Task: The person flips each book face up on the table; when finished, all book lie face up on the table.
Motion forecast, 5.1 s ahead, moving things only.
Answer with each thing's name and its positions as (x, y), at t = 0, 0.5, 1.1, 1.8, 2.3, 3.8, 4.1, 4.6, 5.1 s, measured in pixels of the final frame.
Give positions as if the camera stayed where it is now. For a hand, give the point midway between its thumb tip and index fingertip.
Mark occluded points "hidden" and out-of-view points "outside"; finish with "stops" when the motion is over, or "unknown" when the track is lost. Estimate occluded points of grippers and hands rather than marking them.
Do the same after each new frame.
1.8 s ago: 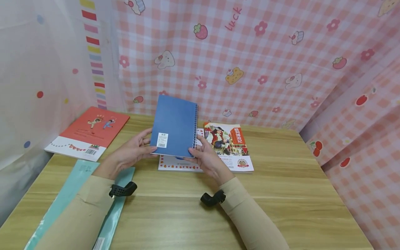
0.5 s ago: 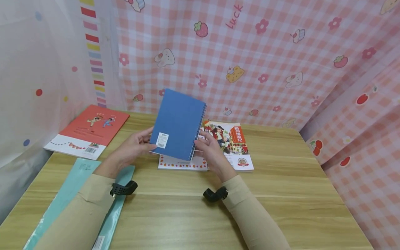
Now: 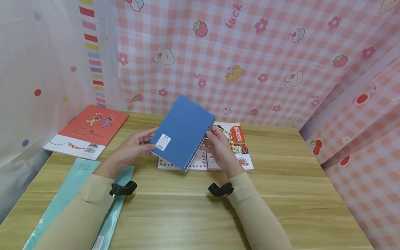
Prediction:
blue spiral notebook: (182, 132) (184, 134) (180, 133) (179, 128) (180, 128) (182, 131) (183, 132) (190, 137) (191, 136)
left hand: (159, 136) (159, 136) (152, 128) (153, 130) (154, 131) (157, 134) (160, 136) (165, 147) (165, 141)
right hand: (204, 128) (210, 127) (209, 129) (209, 130) (209, 129) (210, 127) (211, 126) (213, 124) (215, 127)

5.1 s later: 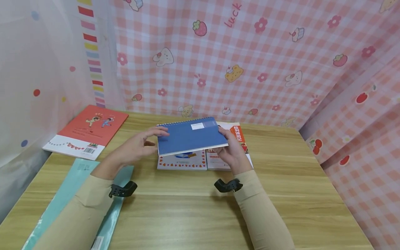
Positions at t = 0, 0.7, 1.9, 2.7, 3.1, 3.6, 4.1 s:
blue spiral notebook: (191, 136) (192, 147) (182, 131) (170, 130) (164, 134) (157, 140) (153, 141)
left hand: (165, 141) (157, 131) (154, 134) (151, 134) (147, 134) (144, 132) (140, 135)
right hand: (215, 127) (215, 128) (199, 126) (190, 134) (185, 137) (179, 141) (173, 141)

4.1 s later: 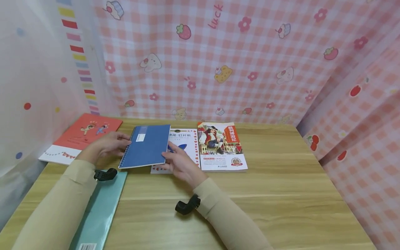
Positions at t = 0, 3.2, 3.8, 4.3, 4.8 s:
blue spiral notebook: (146, 146) (126, 151) stops
right hand: (165, 145) (144, 154) (142, 156) (142, 156) (143, 153)

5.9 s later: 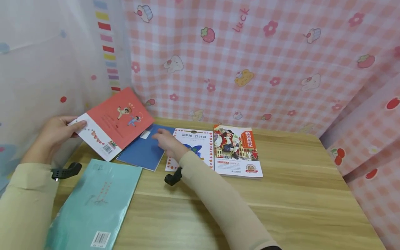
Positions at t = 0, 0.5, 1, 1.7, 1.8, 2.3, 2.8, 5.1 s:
red book with white band: (113, 124) (117, 123) (121, 124) (121, 124) (121, 124) (120, 124) stops
right hand: (156, 133) (158, 128) (161, 123) (161, 124) (161, 124) (160, 123) (160, 124) (159, 130)

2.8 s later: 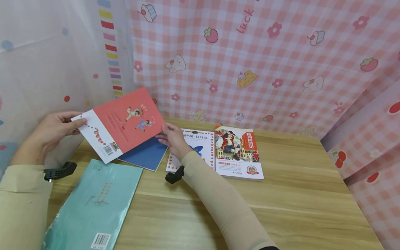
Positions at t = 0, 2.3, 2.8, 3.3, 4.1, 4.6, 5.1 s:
red book with white band: (120, 124) (120, 126) (119, 125) (118, 125) (128, 133) (130, 134) (132, 129)

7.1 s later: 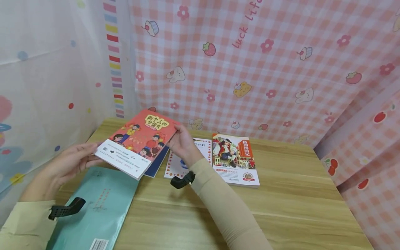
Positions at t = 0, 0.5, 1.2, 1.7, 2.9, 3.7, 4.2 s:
red book with white band: (138, 143) (139, 144) (136, 138) (130, 138) (120, 138) (117, 138) (111, 138)
left hand: (107, 144) (108, 149) (104, 146) (98, 146) (91, 151) (97, 158) (103, 162)
right hand: (171, 122) (172, 122) (163, 125) (154, 133) (141, 135) (135, 133) (130, 138)

